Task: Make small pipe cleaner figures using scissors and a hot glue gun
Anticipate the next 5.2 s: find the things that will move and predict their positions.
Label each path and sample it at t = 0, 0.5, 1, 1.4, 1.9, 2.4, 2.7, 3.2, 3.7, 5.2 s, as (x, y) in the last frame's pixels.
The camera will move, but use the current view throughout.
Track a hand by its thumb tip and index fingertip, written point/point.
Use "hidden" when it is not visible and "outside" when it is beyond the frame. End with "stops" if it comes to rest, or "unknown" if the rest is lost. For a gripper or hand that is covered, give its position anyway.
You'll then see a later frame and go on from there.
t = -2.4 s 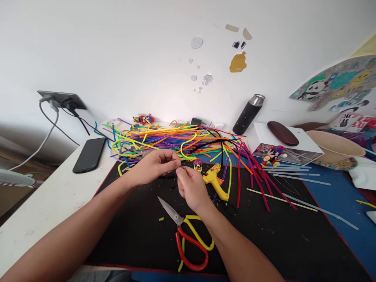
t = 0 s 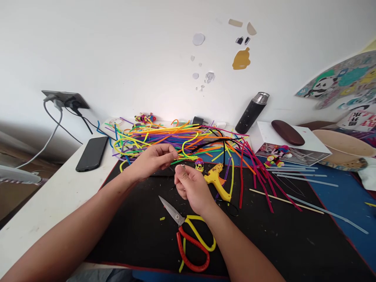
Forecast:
red lighter: (184, 166) (185, 167) (185, 165) (185, 165) (185, 164) (184, 165) (183, 166) (185, 165) hidden (200, 154)
left hand: (181, 155)/(173, 160) (183, 160)/(176, 165) (184, 161)/(177, 167) (185, 162)/(177, 167) (184, 161)/(176, 168) (182, 161)/(173, 167) (182, 162)/(174, 168) (179, 160)/(171, 167) (178, 158)/(170, 164) (175, 158)/(167, 163)
right hand: (177, 163)/(179, 182) (174, 166)/(185, 182) (175, 167)/(184, 181) (174, 167)/(184, 182) (175, 166)/(185, 181) (173, 166)/(184, 181) (173, 166)/(183, 182) (174, 165)/(186, 179) (177, 161)/(184, 180) (196, 150)/(193, 163)

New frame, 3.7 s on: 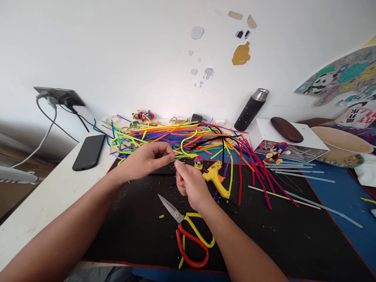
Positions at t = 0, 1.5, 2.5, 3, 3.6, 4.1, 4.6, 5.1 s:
red lighter: hidden (199, 152) (163, 190) (133, 184) (139, 186) stops
short black pipe cleaner piece: hidden hidden hidden hidden (181, 164) (185, 166) (185, 168) (188, 168)
left hand: (176, 155)/(169, 162) (173, 156)/(166, 161) (162, 140)/(157, 148) (157, 137)/(152, 146) (180, 159)/(174, 165) (183, 167)/(179, 171) (184, 169)/(179, 174) (184, 169)/(182, 172)
right hand: (175, 159)/(182, 178) (195, 147)/(191, 160) (154, 196)/(169, 198) (135, 180)/(142, 180) (187, 163)/(186, 170) (189, 161)/(189, 167) (188, 163)/(190, 171) (190, 163)/(195, 172)

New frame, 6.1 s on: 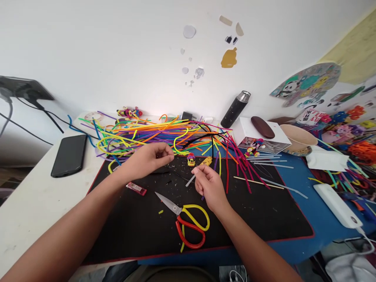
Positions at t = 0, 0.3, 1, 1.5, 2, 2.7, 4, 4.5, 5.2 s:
yellow hot glue gun: (206, 163) (206, 163) (206, 163) (206, 163) (206, 163) (206, 163) (206, 170) (211, 164) (215, 162)
small yellow and magenta pipe cleaner figure: (191, 160) (191, 160) (191, 160) (191, 160) (191, 160) (192, 162) (182, 159) (182, 157) (180, 157)
left hand: (175, 158)/(170, 160) (171, 149)/(163, 152) (184, 162)/(176, 165) (185, 178)/(180, 181) (176, 184)/(175, 188) (193, 165)/(196, 152) (185, 165)/(184, 147) (185, 163)/(183, 143) (182, 162)/(180, 140)
right hand: (194, 168)/(194, 174) (197, 178)/(197, 185) (210, 179)/(208, 187) (214, 183)/(210, 192) (216, 188)/(212, 196) (211, 195)/(208, 201) (208, 183)/(208, 173) (214, 171)/(212, 168) (223, 169)/(217, 169)

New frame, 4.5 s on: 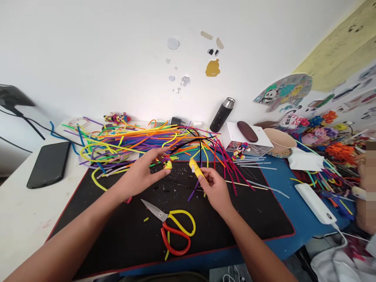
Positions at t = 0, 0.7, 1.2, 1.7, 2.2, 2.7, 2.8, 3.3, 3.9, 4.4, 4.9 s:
yellow hot glue gun: (196, 169) (198, 167) (199, 166) (192, 162) (179, 153) (188, 159) (186, 160) (186, 163) stops
small yellow and magenta pipe cleaner figure: (167, 163) (165, 163) (160, 156) (159, 154) (154, 146) (156, 150) (155, 150) (154, 150) (156, 153) stops
left hand: (169, 169)/(169, 149) (166, 168)/(165, 146) (161, 161)/(159, 139) (160, 158)/(159, 137) (154, 154)/(155, 133) (156, 156)/(151, 130) (155, 156)/(151, 130) (154, 156)/(153, 130) (158, 158)/(158, 132) stops
right hand: (199, 176)/(199, 172) (206, 174)/(201, 173) (208, 172)/(205, 178) (202, 167)/(197, 174) (185, 154)/(175, 156) (189, 158)/(182, 165) (188, 159)/(179, 169) (183, 162)/(176, 174) (179, 166)/(177, 179) stops

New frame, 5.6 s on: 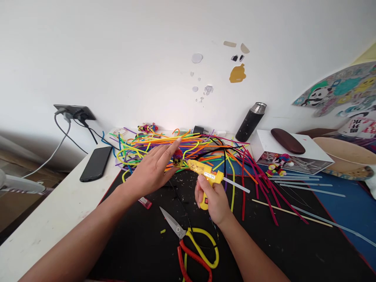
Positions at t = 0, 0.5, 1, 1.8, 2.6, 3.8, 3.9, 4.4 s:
yellow hot glue gun: (206, 174) (206, 174) (206, 174) (205, 174) (204, 174) (201, 181) (202, 186) (209, 190)
small yellow and magenta pipe cleaner figure: (177, 158) (176, 158) (176, 157) (177, 157) (177, 157) (158, 142) (160, 143) (164, 149)
left hand: (177, 165)/(181, 138) (176, 165)/(180, 138) (176, 165)/(181, 139) (176, 165)/(181, 139) (176, 163)/(180, 139) (162, 148)/(154, 118) (163, 149)/(156, 119) (168, 154)/(163, 124)
right hand: (199, 173)/(199, 192) (199, 173)/(200, 195) (199, 173)/(199, 193) (198, 174)/(200, 196) (197, 174)/(197, 193) (193, 185)/(196, 192) (193, 191)/(198, 196) (206, 196)/(214, 196)

